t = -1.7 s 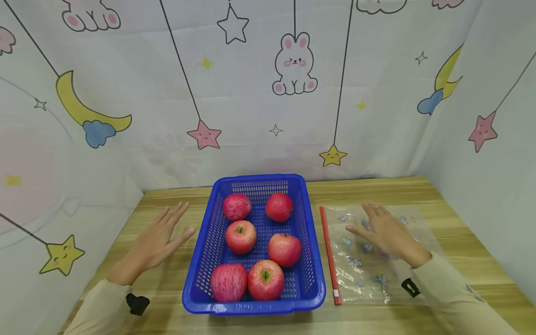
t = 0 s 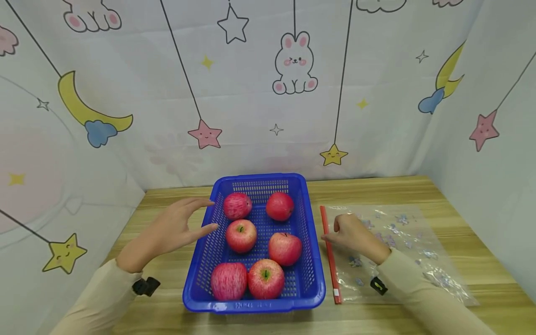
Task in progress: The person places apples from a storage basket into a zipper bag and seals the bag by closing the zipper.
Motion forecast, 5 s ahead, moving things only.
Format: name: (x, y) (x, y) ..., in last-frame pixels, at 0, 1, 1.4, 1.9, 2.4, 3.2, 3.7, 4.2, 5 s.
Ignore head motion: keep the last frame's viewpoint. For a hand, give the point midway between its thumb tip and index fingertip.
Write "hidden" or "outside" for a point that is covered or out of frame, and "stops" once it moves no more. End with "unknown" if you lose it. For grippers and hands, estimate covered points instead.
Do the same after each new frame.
left hand: (212, 214) (233, 216) (245, 219) (252, 220) (254, 222) (264, 225) (270, 228) (277, 232) (285, 237)

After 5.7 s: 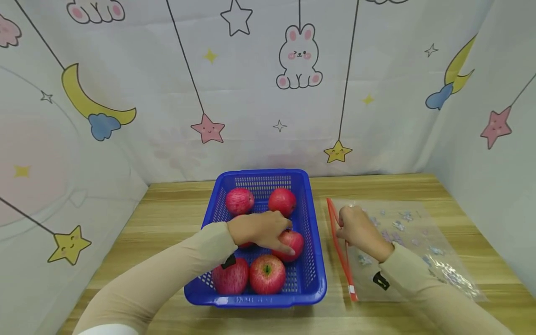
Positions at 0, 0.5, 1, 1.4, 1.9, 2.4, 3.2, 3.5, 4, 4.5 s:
pinkish red apple: (287, 245) (287, 245) (286, 246) (287, 246) (286, 243) (283, 237) (283, 226) (285, 223) (292, 213) (300, 212)
left hand: (288, 240) (289, 241) (289, 242) (288, 242) (288, 239) (285, 233) (285, 222) (287, 219) (292, 209) (300, 208)
right hand: (337, 229) (339, 226) (341, 227) (342, 228) (343, 227) (342, 227) (343, 226) (343, 224) stops

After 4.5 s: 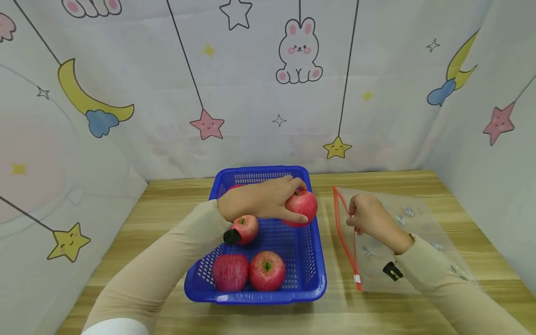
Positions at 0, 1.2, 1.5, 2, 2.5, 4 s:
clear zipper bag with red seal: (399, 240) (399, 239) (399, 239) (397, 238) (396, 238) (388, 234)
pinkish red apple: (300, 208) (321, 205) (325, 205) (330, 206) (333, 207) (337, 206)
left hand: (300, 205) (321, 203) (324, 203) (331, 205) stops
right hand: (345, 217) (348, 213) (347, 213) (346, 212) (344, 211) (346, 204)

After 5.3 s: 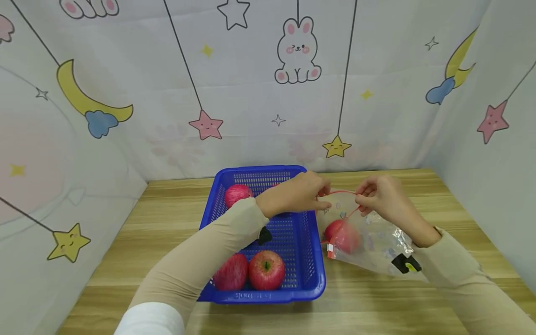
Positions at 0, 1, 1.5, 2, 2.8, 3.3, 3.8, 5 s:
clear zipper bag with red seal: (370, 234) (367, 228) (368, 228) (367, 228) (368, 227) (370, 224) (372, 223) (375, 215)
pinkish red apple: (342, 236) (345, 235) (345, 235) (345, 235) (345, 235) (347, 235) (349, 233) (372, 229)
left hand: (323, 200) (289, 191) (285, 191) (283, 194) (282, 198) stops
right hand: (350, 197) (354, 193) (355, 192) (357, 193) (357, 191) (359, 187) (362, 183) (374, 173)

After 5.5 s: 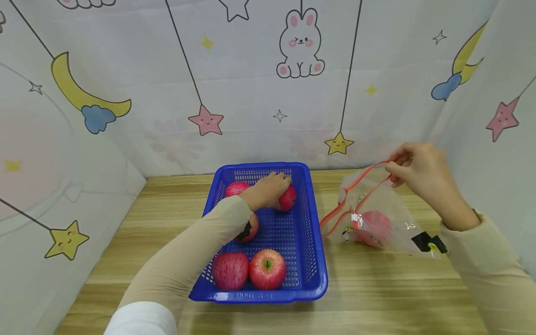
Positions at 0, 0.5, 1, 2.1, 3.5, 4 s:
deep red apple: (284, 198) (284, 198) (283, 198) (281, 199) (275, 205) (274, 204)
left hand: (281, 195) (282, 195) (281, 195) (279, 196) (274, 202) (272, 202)
right hand: (380, 166) (387, 160) (376, 168) (367, 173) stops

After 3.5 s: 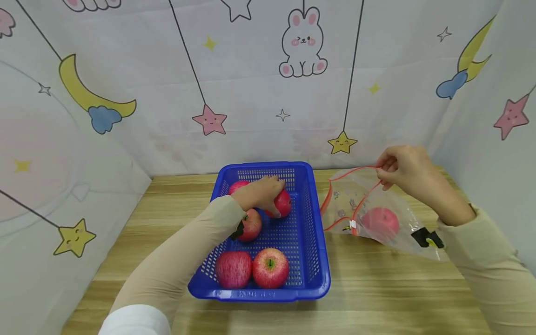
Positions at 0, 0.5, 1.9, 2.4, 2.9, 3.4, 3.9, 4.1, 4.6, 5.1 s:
deep red apple: (278, 204) (277, 203) (273, 201) (280, 194) (285, 188) (295, 184) (308, 184) (315, 186) (330, 190) (339, 193)
left hand: (277, 202) (275, 201) (272, 200) (278, 193) (284, 187) (292, 184) (306, 185) (312, 186) (327, 191) (336, 194)

